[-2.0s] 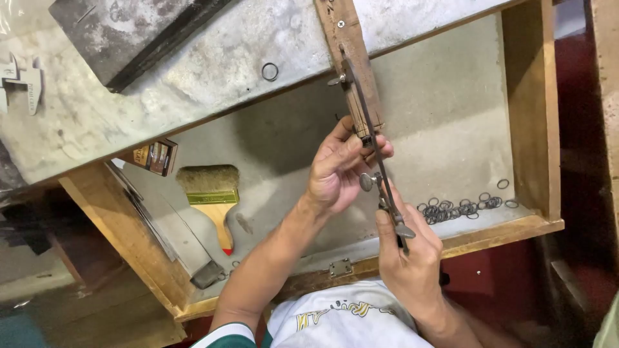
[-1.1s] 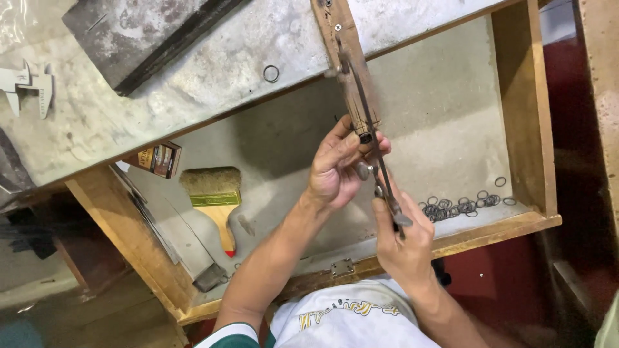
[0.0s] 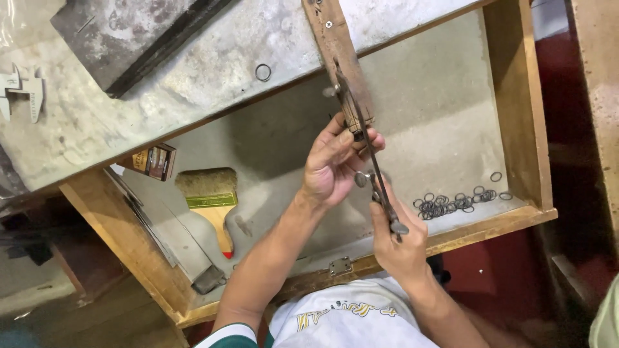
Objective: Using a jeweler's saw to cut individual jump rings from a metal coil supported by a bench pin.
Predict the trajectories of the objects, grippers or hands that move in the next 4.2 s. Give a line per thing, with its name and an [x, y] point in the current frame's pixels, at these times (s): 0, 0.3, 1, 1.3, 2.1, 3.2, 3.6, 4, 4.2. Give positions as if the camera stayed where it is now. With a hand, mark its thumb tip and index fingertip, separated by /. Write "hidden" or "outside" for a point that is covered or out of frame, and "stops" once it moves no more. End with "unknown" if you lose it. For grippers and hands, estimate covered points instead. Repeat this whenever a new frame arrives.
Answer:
jeweler's saw: [369, 155] [372, 165] [364, 131] [367, 142] [370, 155] [370, 161] [369, 158] [369, 146] [369, 152]
right hand: [376, 201]/[378, 173] [378, 212]/[381, 186] [372, 185]/[373, 159] [374, 196]/[376, 169] [374, 203]/[376, 176] [377, 215]/[386, 186] [375, 206]/[378, 178] [371, 200]/[375, 173] [376, 198]/[378, 171]

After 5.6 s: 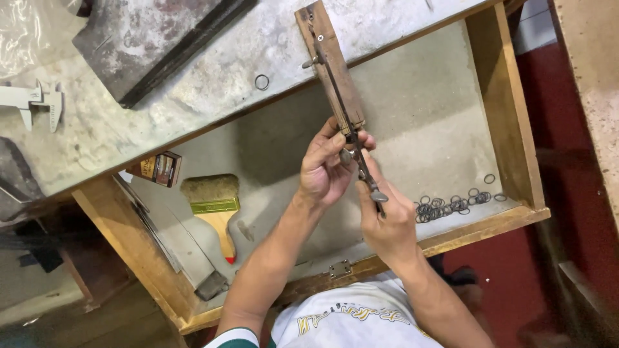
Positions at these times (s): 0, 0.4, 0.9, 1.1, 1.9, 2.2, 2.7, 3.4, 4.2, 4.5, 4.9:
jeweler's saw: [349, 128] [351, 131] [351, 129] [361, 160] [362, 159] [352, 130] [358, 151] [349, 158] [352, 184] [353, 195] [340, 220]
left hand: [341, 138]/[344, 123] [341, 138]/[346, 124] [342, 139]/[345, 125] [342, 138]/[346, 124] [342, 139]/[346, 122] [341, 140]/[345, 122] [342, 138]/[345, 122] [344, 154]/[343, 119] [332, 190]/[321, 160] [331, 213]/[333, 207] [328, 237]/[327, 235]
right hand: [361, 181]/[362, 154] [365, 184]/[364, 158] [363, 184]/[363, 157] [372, 206]/[373, 180] [369, 207]/[370, 180] [364, 186]/[365, 157] [366, 199]/[367, 170] [360, 205]/[360, 178] [356, 232]/[356, 208] [354, 247]/[353, 225] [353, 255]/[354, 237]

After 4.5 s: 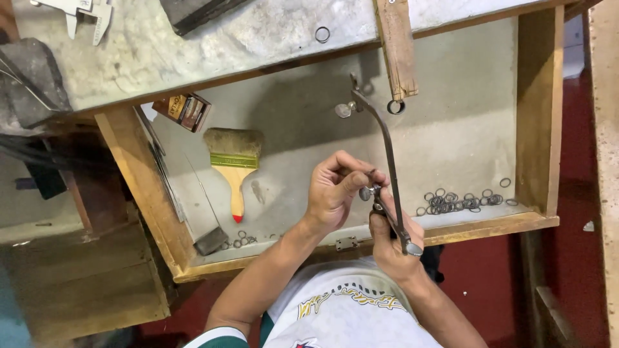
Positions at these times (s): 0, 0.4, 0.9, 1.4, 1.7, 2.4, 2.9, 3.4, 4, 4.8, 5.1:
jeweler's saw: [387, 164] [368, 187] [365, 181] [403, 174] [416, 168] [422, 195] [529, 161] [493, 174] [493, 171] [498, 172] [498, 172]
left hand: [366, 175]/[365, 173] [366, 192]/[360, 194] [375, 189]/[367, 191] [364, 193]/[369, 186] [363, 186]/[366, 183] [352, 190]/[350, 184] [375, 223]/[375, 216] [373, 218]/[378, 209] [383, 208]/[387, 200] [335, 71]/[327, 51] [330, 48]/[327, 35]
right hand: [377, 215]/[381, 193] [374, 223]/[379, 206] [374, 224]/[379, 202] [385, 225]/[386, 200] [389, 229]/[391, 199] [389, 245]/[394, 211] [466, 220]/[473, 229] [474, 222]/[491, 210] [469, 220]/[488, 206] [379, 124]/[415, 108] [387, 116]/[401, 109]

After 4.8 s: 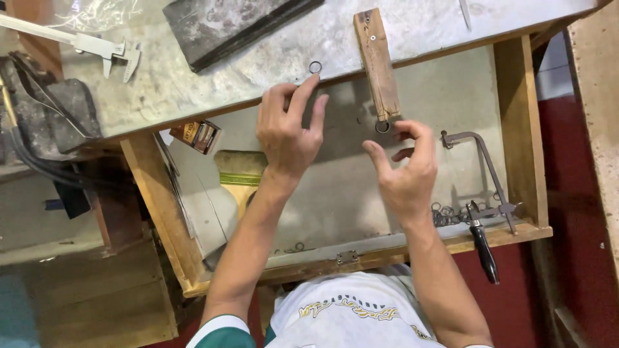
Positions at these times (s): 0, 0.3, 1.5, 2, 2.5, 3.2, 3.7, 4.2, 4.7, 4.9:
dark metal wire coil: [383, 126] [386, 127] [394, 213] [396, 221] [395, 223] [391, 224] [387, 222] [377, 214] [365, 215] [362, 216]
left hand: [325, 97]/[317, 81] [321, 78]/[317, 68] [385, 219]/[384, 209] [387, 227]/[384, 218] [387, 228]/[385, 222] [384, 228]/[382, 225] [381, 227]/[376, 223] [368, 218]/[365, 215] [354, 220]/[350, 220] [351, 222]/[348, 220]
right hand: [368, 142]/[399, 127] [375, 135]/[387, 128] [406, 214]/[398, 201] [407, 219]/[400, 209] [405, 221]/[400, 212] [404, 221]/[399, 211] [406, 221]/[410, 205] [392, 214]/[396, 199] [523, 21]/[512, 26] [495, 20]/[501, 25]

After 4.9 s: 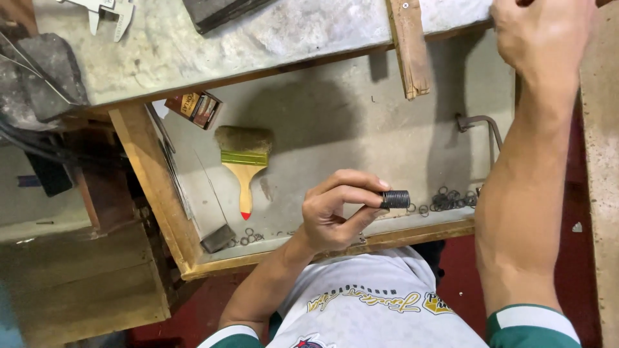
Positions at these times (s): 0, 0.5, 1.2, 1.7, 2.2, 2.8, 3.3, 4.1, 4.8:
dark metal wire coil: [395, 199] [408, 212] [422, 198] [424, 202] [424, 204] [423, 204] [415, 198] [414, 209] [412, 248]
thin metal needle file: hidden [543, 111] [505, 284] [482, 286] [488, 290] [490, 289] [509, 287] hidden hidden
left hand: [381, 205]/[379, 203] [391, 216]/[391, 215] [410, 209]/[406, 202] [412, 214]/[408, 204] [411, 217]/[407, 208] [411, 217]/[407, 207] [403, 209]/[401, 203] [402, 214]/[399, 208] [397, 239]/[404, 238]
right hand: outside/[534, 1] [529, 184]/[516, 118] [443, 250]/[461, 246] [436, 233]/[445, 228] [436, 236]/[445, 231] [434, 236]/[444, 230] [439, 229]/[443, 223] [527, 14]/[531, 13] [399, 255]/[424, 256]

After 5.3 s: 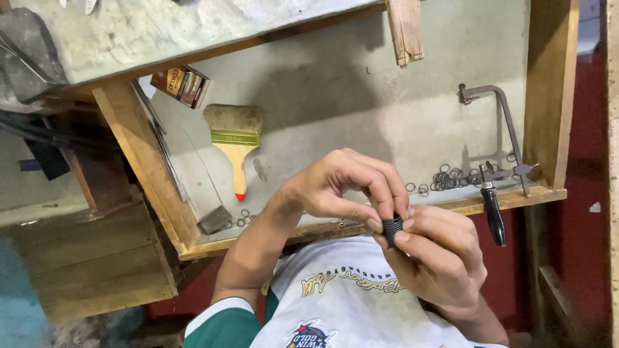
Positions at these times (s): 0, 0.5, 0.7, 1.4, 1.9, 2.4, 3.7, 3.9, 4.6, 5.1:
dark metal wire coil: [393, 230] [392, 229] [391, 228] [407, 208] [414, 216] [413, 219] [417, 205] [424, 188] [425, 153] [411, 128]
single dark jump ring: hidden hidden hidden hidden hidden hidden hidden [354, 31] outside outside
left hand: [378, 222]/[386, 221] [378, 220]/[385, 218] [377, 218]/[384, 218] [398, 205]/[406, 199] [405, 215]/[410, 208] [406, 217]/[408, 210] [407, 197]/[409, 192] [353, 46]/[351, 43] [422, 152]/[418, 139] [407, 125]/[410, 120]
right hand: [378, 234]/[403, 238] [379, 234]/[403, 234] [380, 235]/[403, 235] [389, 210]/[419, 207] [394, 219]/[429, 215] [394, 224]/[429, 218] [401, 210]/[436, 208] [423, 196]/[443, 192] [429, 160]/[430, 149] [482, 183]/[496, 182]

